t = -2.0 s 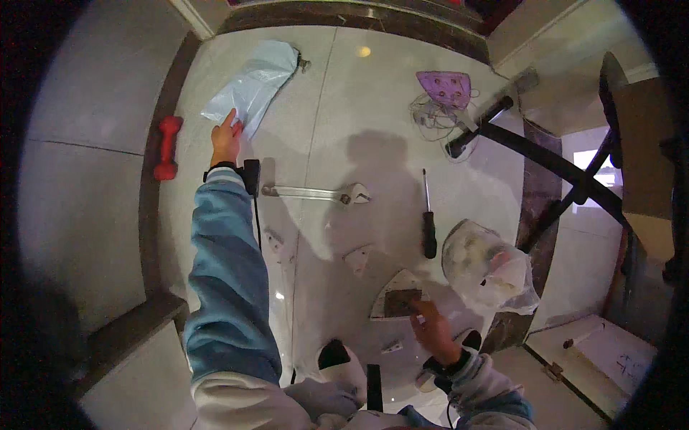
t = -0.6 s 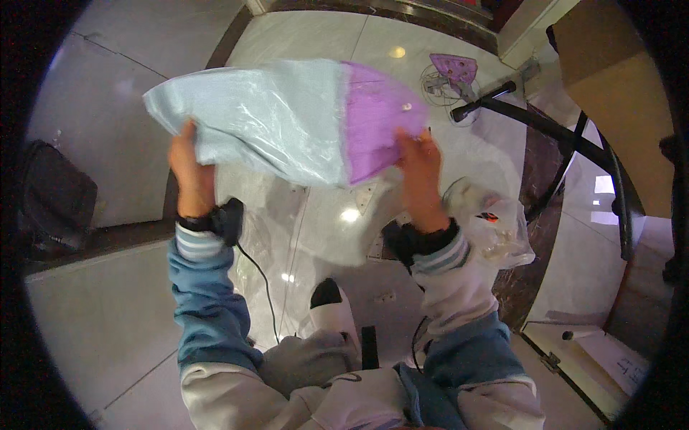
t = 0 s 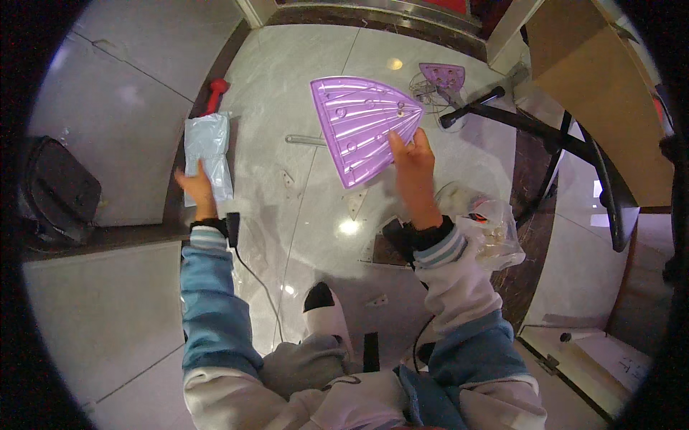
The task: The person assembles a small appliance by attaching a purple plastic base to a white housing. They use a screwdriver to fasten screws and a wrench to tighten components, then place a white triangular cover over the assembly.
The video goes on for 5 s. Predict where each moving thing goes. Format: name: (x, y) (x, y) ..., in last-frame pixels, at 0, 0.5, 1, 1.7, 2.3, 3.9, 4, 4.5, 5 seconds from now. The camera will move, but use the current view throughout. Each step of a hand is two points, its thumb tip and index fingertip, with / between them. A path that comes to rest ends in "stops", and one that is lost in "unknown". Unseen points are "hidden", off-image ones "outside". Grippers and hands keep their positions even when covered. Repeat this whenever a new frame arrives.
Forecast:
purple triangular plastic base: (360, 126) (337, 140) (323, 131) (343, 199) (399, 287) (395, 254) (394, 253) (393, 245) (392, 245)
gray strap with metal ring and cord: (346, 160) (349, 157) (353, 153) (454, 260) hidden hidden hidden hidden hidden
left hand: (201, 162)/(185, 172) (343, 193)/(336, 138) (311, 162)/(316, 128) (334, 225)/(344, 204) (384, 301)/(389, 300) (386, 249)/(383, 239) (384, 246)/(380, 239) (381, 238)/(378, 228) (376, 241)/(373, 229)
right hand: (391, 134)/(390, 130) (356, 155)/(363, 145) (344, 160)/(359, 140) (436, 241)/(445, 241) (454, 294)/(462, 293) (406, 248)/(409, 237) (404, 244)/(408, 235) (401, 231)/(408, 225) (399, 229)/(407, 228)

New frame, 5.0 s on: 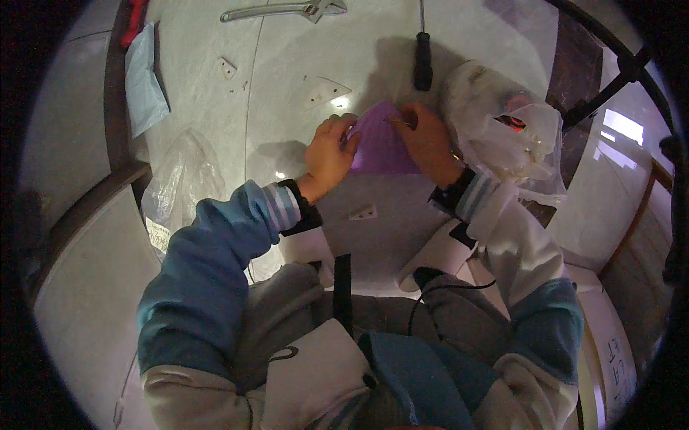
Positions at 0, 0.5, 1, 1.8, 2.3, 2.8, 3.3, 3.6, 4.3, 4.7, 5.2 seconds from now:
purple triangular plastic base: (382, 142) (377, 144) (376, 139) (378, 142) (388, 153) (394, 178) (394, 172) (391, 172) (364, 148) (355, 145) (374, 154)
gray strap with metal ring and cord: hidden hidden hidden hidden hidden (463, 174) (461, 173) (458, 171) (459, 193) stops
left hand: (358, 136)/(353, 119) (357, 138)/(352, 122) (353, 134)/(352, 117) (354, 137)/(347, 117) (373, 160)/(370, 145) (367, 217)/(390, 209) (364, 206)/(390, 193) (363, 204)/(390, 193) (344, 187)/(361, 174) (340, 185)/(362, 171) (350, 182)/(361, 169)
right hand: (391, 120)/(404, 118) (388, 133)/(400, 106) (408, 166)/(406, 133) (399, 156)/(407, 117) (404, 175)/(414, 132) (432, 203)/(429, 188) (432, 202)/(428, 191) (426, 198)/(424, 185) (416, 212)/(407, 195) (422, 211)/(407, 193) (425, 212)/(411, 195)

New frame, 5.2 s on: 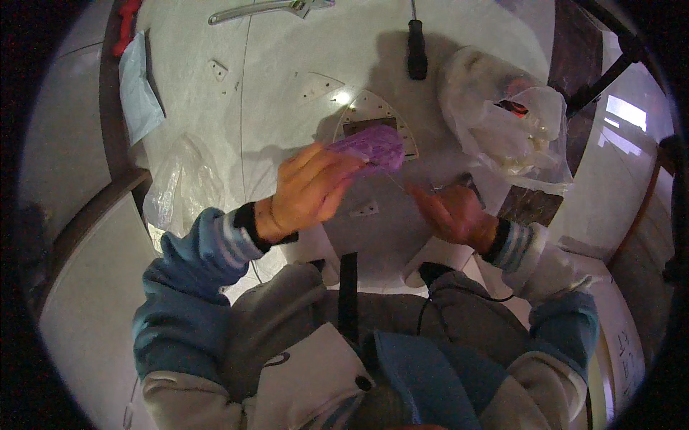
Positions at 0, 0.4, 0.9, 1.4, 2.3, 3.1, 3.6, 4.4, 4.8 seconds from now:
purple triangular plastic base: (368, 148) (369, 137) (372, 132) (377, 131) (378, 130) (367, 130) (362, 142) hidden hidden
white triangular housing: (371, 118) hidden hidden hidden hidden hidden (357, 174) (315, 189) (332, 194)
gray strap with metal ring and cord: (463, 185) hidden hidden hidden (439, 200) (394, 176) (349, 183) (339, 155) (364, 155)
left hand: (345, 178)/(355, 164) (359, 121)/(360, 111) (352, 120)/(348, 104) (367, 165)/(354, 112) (362, 164)/(381, 128) (344, 152)/(357, 119) (326, 152)/(348, 128) (310, 186)/(317, 171) (328, 207)/(330, 182)
right hand: (426, 206)/(410, 189) (418, 168)/(405, 138) (403, 165)/(396, 125) (407, 160)/(395, 126) (396, 140)/(412, 116) (382, 138)/(389, 149) (412, 188)/(382, 173) (366, 194)/(368, 136) (368, 181)/(368, 137)

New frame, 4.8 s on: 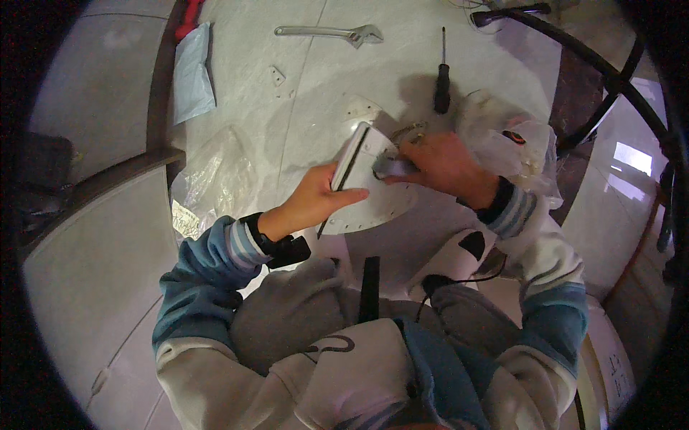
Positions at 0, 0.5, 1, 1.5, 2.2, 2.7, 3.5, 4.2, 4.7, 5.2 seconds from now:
purple triangular plastic base: hidden hidden (350, 128) (387, 153) (375, 174) (371, 175) (359, 142) hidden hidden (375, 182)
white triangular housing: (369, 186) (321, 171) (373, 160) (384, 173) (374, 186) (370, 187) (362, 168) (397, 173) (375, 145) (375, 151)
gray strap with metal ring and cord: (396, 162) (433, 178) (429, 158) hidden hidden (444, 147) (411, 94) (411, 94) (415, 96) (403, 102)
left hand: (363, 198)/(366, 180) (304, 180)/(313, 168) (366, 178)/(364, 155) (373, 197)/(372, 168) (365, 193)/(378, 161) (367, 196)/(374, 161) (324, 179)/(317, 149) (375, 184)/(373, 153) (356, 145)/(356, 127) (352, 144)/(366, 147)
right hand: (396, 183)/(400, 148) (452, 190)/(465, 197) (442, 190)/(435, 160) (407, 194)/(402, 159) (391, 190)/(387, 161) (395, 197)/(392, 167) (410, 173)/(411, 156) (408, 139)/(411, 130) (404, 142)/(393, 140) (407, 136)/(388, 146)

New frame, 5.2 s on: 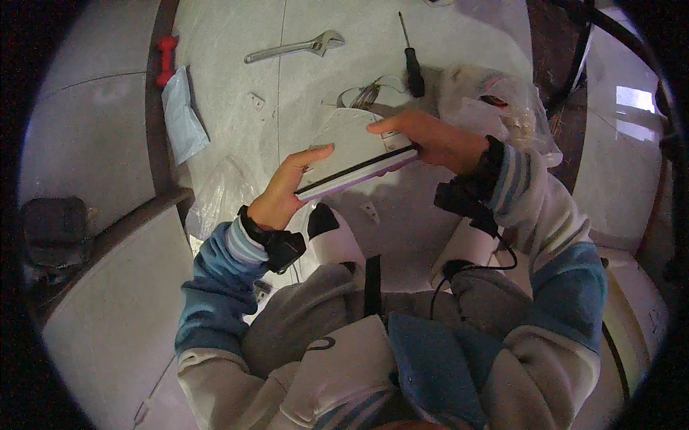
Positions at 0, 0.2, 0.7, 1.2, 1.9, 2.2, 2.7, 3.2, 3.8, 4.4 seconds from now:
purple triangular plastic base: (358, 180) (355, 179) (356, 149) (357, 118) hidden hidden hidden (376, 169) (394, 199) (365, 222)
white triangular housing: (351, 149) (349, 152) (345, 151) (347, 158) (348, 167) (349, 168) (347, 171) (358, 200) (364, 225) (368, 236)
gray strap with metal ring and cord: (366, 96) (372, 98) (364, 92) (345, 88) (344, 94) (340, 94) (339, 100) (343, 115) (354, 153) hidden
left hand: (327, 149)/(345, 148) (325, 172)/(333, 149) (324, 155)/(331, 144) (336, 182)/(331, 139) (342, 177)/(342, 147) (343, 177)/(345, 146) (345, 184)/(345, 151) (345, 219)/(351, 183) (349, 243)/(360, 210) (359, 248)/(365, 223)
right hand: (374, 128)/(362, 142) (365, 125)/(357, 144) (365, 150)/(358, 140) (375, 174)/(374, 141) (372, 179)/(369, 151) (373, 179)/(371, 153) (374, 185)/(369, 154) (361, 171)/(345, 167) (376, 177)/(369, 177) (403, 164)/(409, 165)

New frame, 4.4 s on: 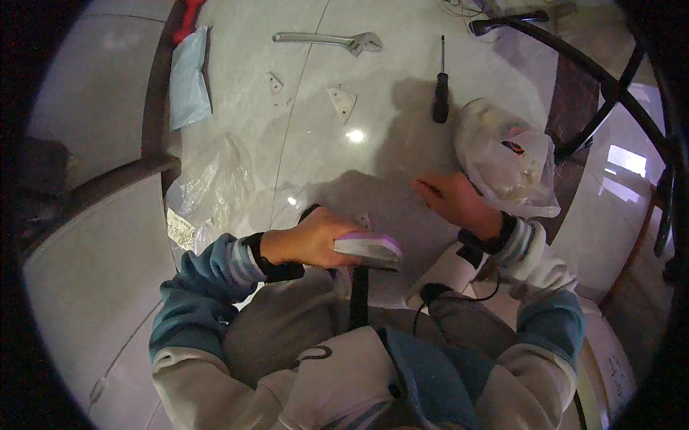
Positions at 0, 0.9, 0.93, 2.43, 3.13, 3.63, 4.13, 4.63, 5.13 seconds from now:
white triangular housing: (367, 252) (336, 197) (335, 196) (342, 181) (343, 181) (343, 178) (346, 178) (347, 181) (343, 175)
left hand: (356, 262)/(367, 238) (333, 203)/(336, 187) (332, 202)/(336, 185) (340, 183)/(342, 168) (345, 183)/(344, 165) (345, 181)/(344, 161) (344, 182)/(344, 163) (350, 179)/(350, 155) (341, 172)/(343, 153)
right hand: (416, 188)/(419, 189) (336, 87)/(344, 86) (338, 86)/(344, 85) (339, 149)/(342, 146) (340, 149)/(345, 146) (342, 145)/(352, 138) (340, 143)/(345, 137) (340, 147)/(341, 141) (414, 93)/(436, 79)

